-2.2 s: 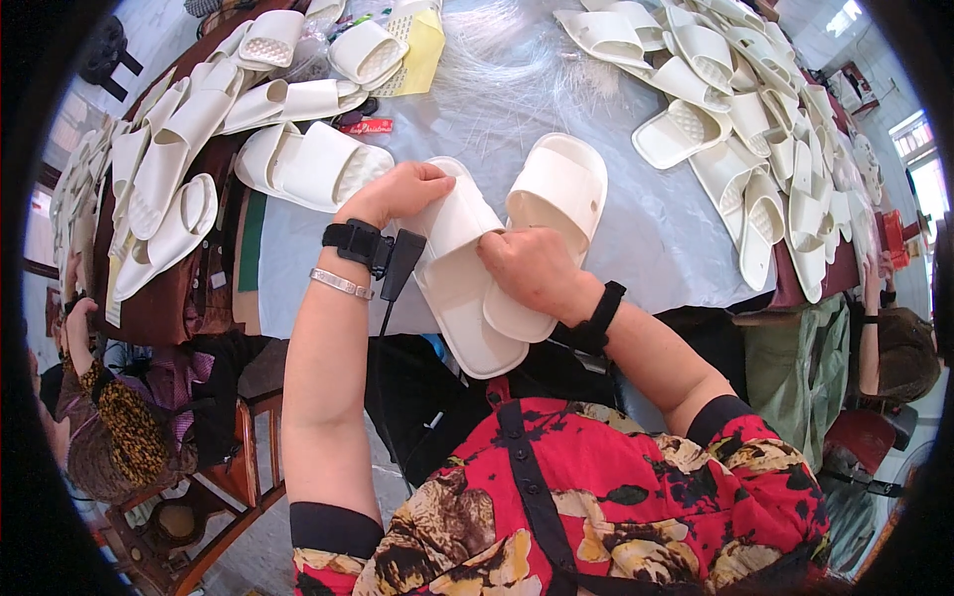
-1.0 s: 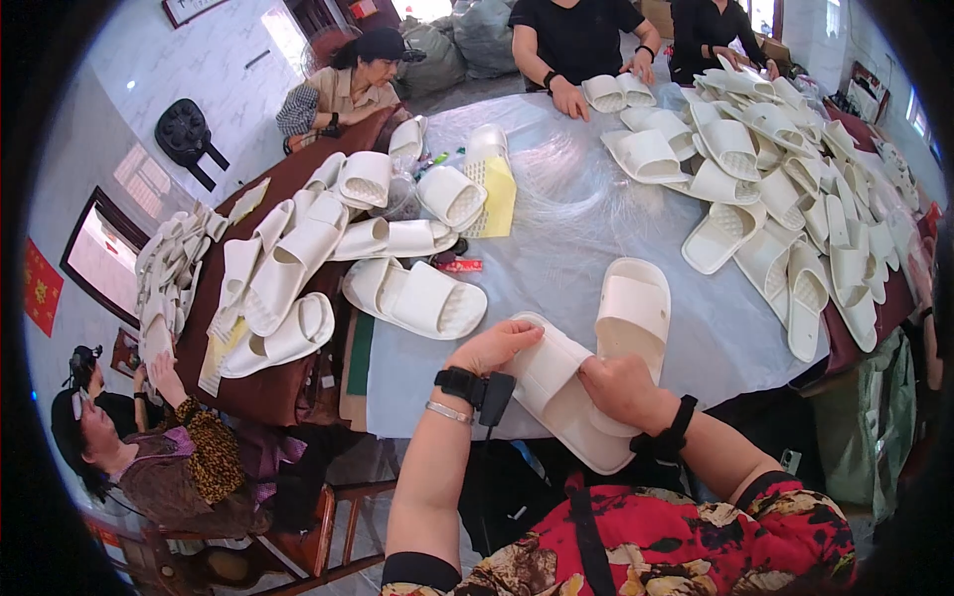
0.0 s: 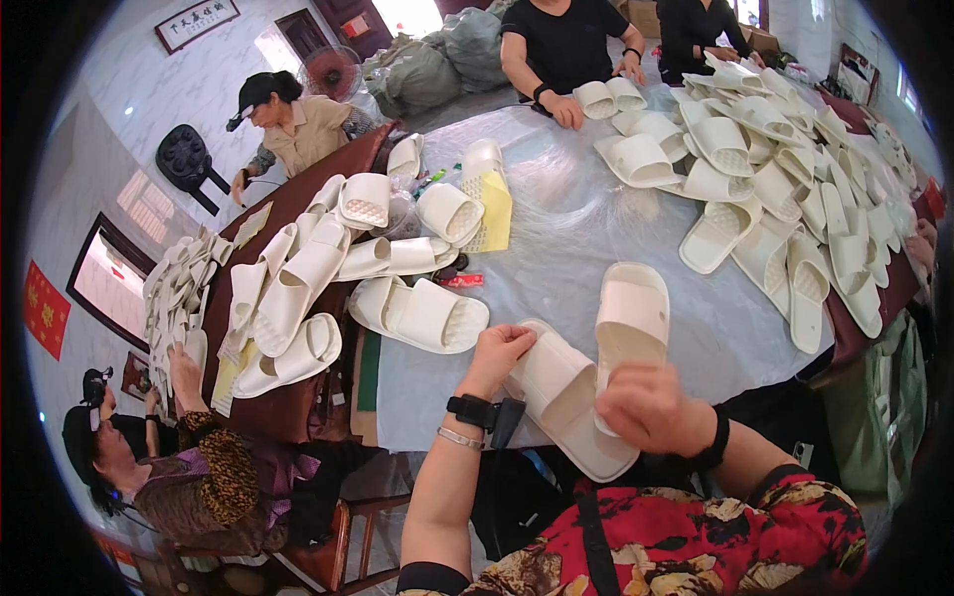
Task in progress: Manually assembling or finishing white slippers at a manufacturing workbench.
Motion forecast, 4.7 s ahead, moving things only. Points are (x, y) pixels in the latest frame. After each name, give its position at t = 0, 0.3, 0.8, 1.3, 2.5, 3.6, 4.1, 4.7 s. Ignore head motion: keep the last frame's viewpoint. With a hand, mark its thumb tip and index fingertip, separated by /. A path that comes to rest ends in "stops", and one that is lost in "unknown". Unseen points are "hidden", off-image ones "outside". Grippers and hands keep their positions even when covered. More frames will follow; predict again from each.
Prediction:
thin clear plastic tie: hidden hidden hidden hidden (569, 304) (567, 348) (572, 342) (577, 341)
left hand: (532, 332)/(532, 333) (550, 286)/(547, 289) (625, 291)/(616, 293) (584, 298)/(581, 304) (564, 308)/(566, 305) (561, 353)/(556, 347) (566, 350)/(564, 343) (573, 351)/(572, 344)
right hand: (598, 410)/(609, 408) (628, 351)/(641, 362) (632, 385)/(646, 389) (652, 419)/(667, 419) (607, 319)/(608, 307) (578, 347)/(575, 339) (580, 346)/(579, 338) (584, 342)/(583, 333)

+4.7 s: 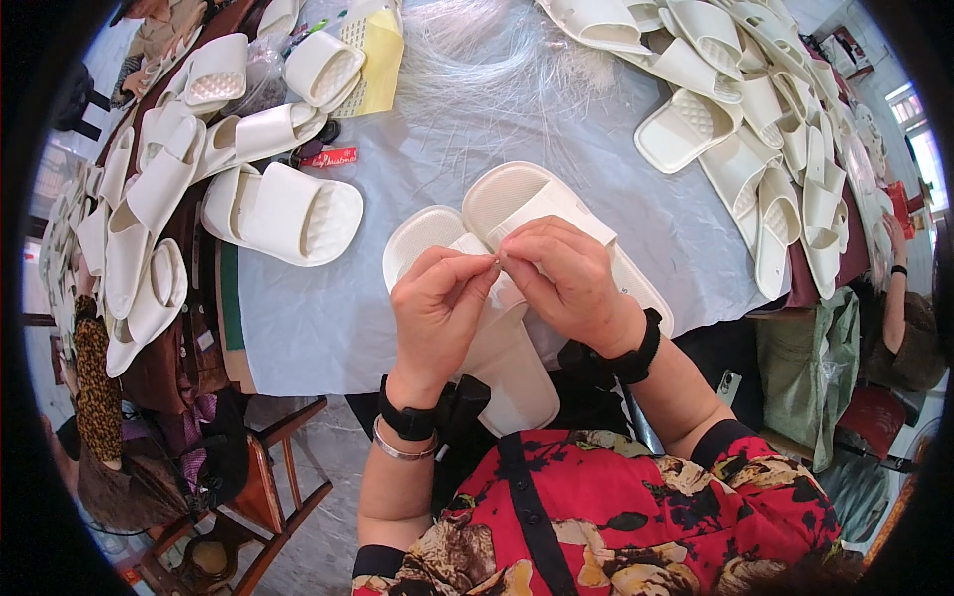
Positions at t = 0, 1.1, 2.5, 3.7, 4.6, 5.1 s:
white slipper: (492, 335) (492, 335) (492, 335) (492, 335) (682, 298) (720, 262)
white slipper: (575, 238) (575, 238) (575, 238) (588, 258) (734, 248) (777, 209)
left hand: (490, 271)/(490, 262) (488, 274)/(487, 265) (486, 275)/(484, 268) (395, 279)/(375, 260) (470, 292)/(470, 279) (465, 299)/(463, 291)
right hand: (509, 262)/(509, 250) (509, 265)/(506, 253) (509, 268)/(502, 257) (535, 333)/(566, 289) (713, 264)/(719, 246) (747, 231)/(755, 195)

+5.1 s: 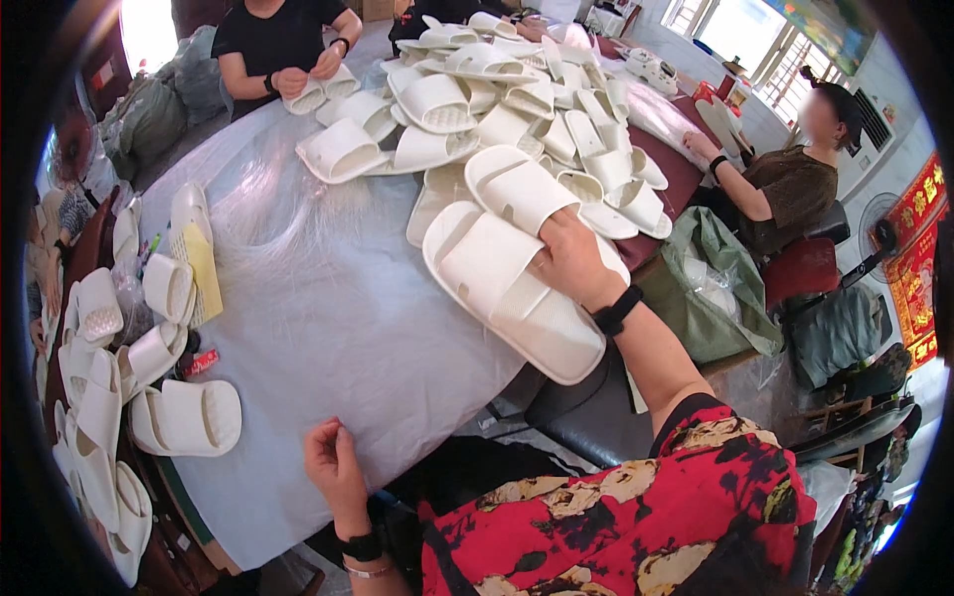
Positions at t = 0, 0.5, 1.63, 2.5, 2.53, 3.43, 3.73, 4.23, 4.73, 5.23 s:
white slipper: (511, 291) (509, 251) (510, 360) (528, 319) (526, 320) (501, 279) (501, 281) (535, 245) (539, 254) (509, 278)
white slipper: (543, 212) (545, 174) (475, 291) (454, 222) stops
right hand: (530, 247)/(518, 214) (532, 212)/(533, 188) (526, 312)/(513, 308) (555, 281)/(550, 263) (556, 291)/(552, 271) (548, 296)/(541, 260) (483, 335)/(465, 301) (493, 293)/(480, 267) (496, 299)/(492, 278) (580, 228)/(583, 226)

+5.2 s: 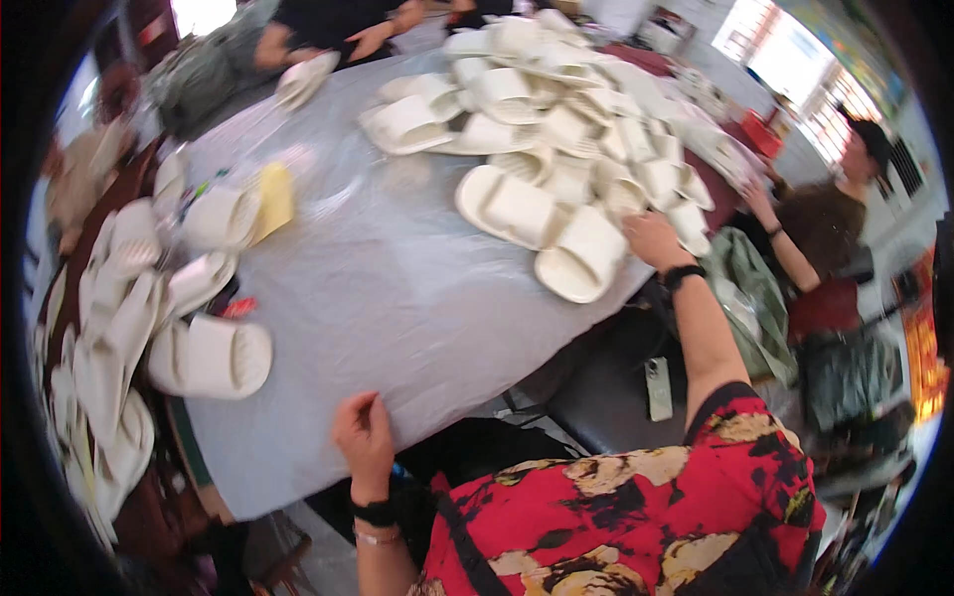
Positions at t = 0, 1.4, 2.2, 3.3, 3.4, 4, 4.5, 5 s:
white slipper with textured sole: (215, 358) (385, 363) (395, 358) (441, 346) stops
white slipper with textured sole: (167, 358) (167, 358) (265, 390) (377, 388) stops
thin clear plastic tie: hidden hidden hidden hidden hidden (386, 230) (410, 362) (409, 415)
left hand: (379, 398)/(377, 394) (279, 365)/(251, 357) (248, 405)/(237, 393) (343, 407)/(330, 386) (337, 407)/(326, 385) (341, 404)/(335, 387) (334, 407)/(326, 390) (395, 423)/(395, 422)
right hand: (635, 234)/(638, 233) (473, 371)/(453, 335) (440, 355)/(431, 309) (418, 241)/(393, 229) (395, 236)/(369, 229) (401, 237)/(404, 239) (429, 364)/(431, 355) (437, 419)/(443, 413)

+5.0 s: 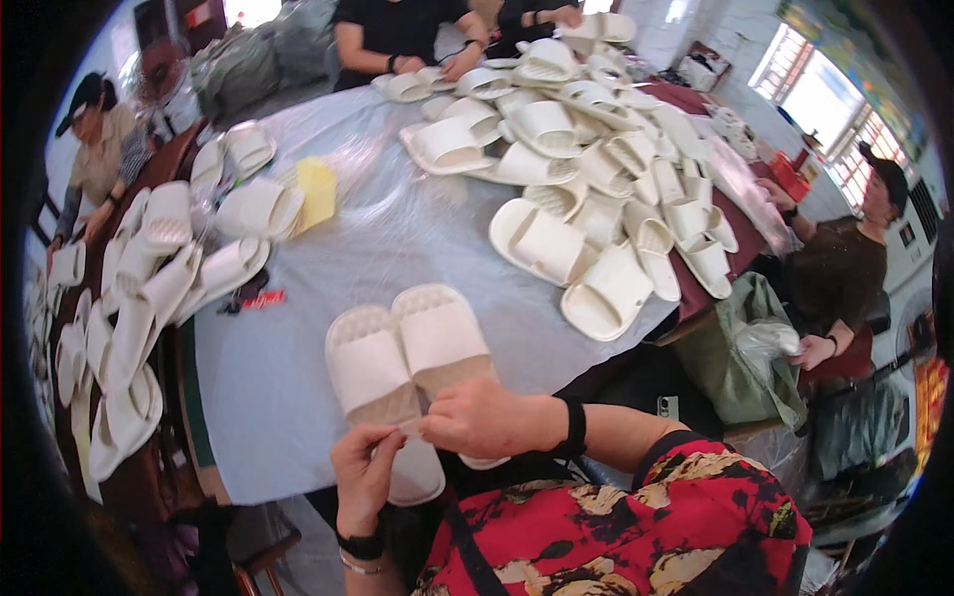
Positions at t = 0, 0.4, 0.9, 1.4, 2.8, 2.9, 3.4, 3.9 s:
white slipper with textured sole: (382, 399) (382, 399) (396, 404) (377, 402) (384, 409) (382, 410) (382, 400) (403, 399)
left hand: (397, 436)/(397, 435) (361, 398)/(357, 394) (349, 349)/(342, 346) (330, 350)/(328, 362) (330, 382)/(334, 373) (330, 382)/(333, 376) (319, 362)/(325, 373) (332, 354)/(337, 344)
right hand: (438, 436)/(445, 431) (456, 442)/(468, 436) (451, 430)/(461, 423) (433, 423)/(443, 419) (412, 388)/(409, 384) (421, 397)/(412, 392) (454, 485)/(422, 484) (472, 380)/(488, 384)

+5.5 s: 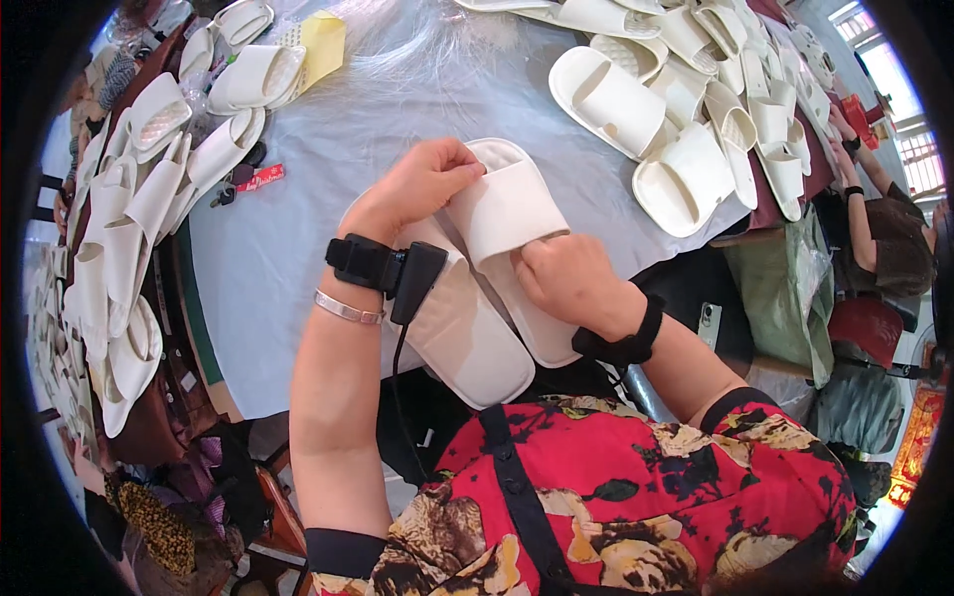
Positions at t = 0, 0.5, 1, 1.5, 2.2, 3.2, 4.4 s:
white slipper with textured sole: (519, 246) (515, 233) (534, 210) (553, 205) (503, 198) stops
keys with red tag: (247, 180) (247, 180) (247, 180) (231, 141) (741, 279) (675, 356) hidden
left hand: (477, 166)/(474, 171) (468, 159)/(465, 162) (451, 142)/(443, 123) (459, 148)/(460, 144) (399, 138)/(400, 139) (396, 133)/(396, 136) (428, 223)/(421, 214)
right hand: (521, 265)/(537, 271) (516, 258)/(542, 252) (314, 155)/(320, 133) (257, 103)/(261, 89) (752, 276)/(756, 270) (566, 132)/(560, 117) (447, 207)/(432, 187)

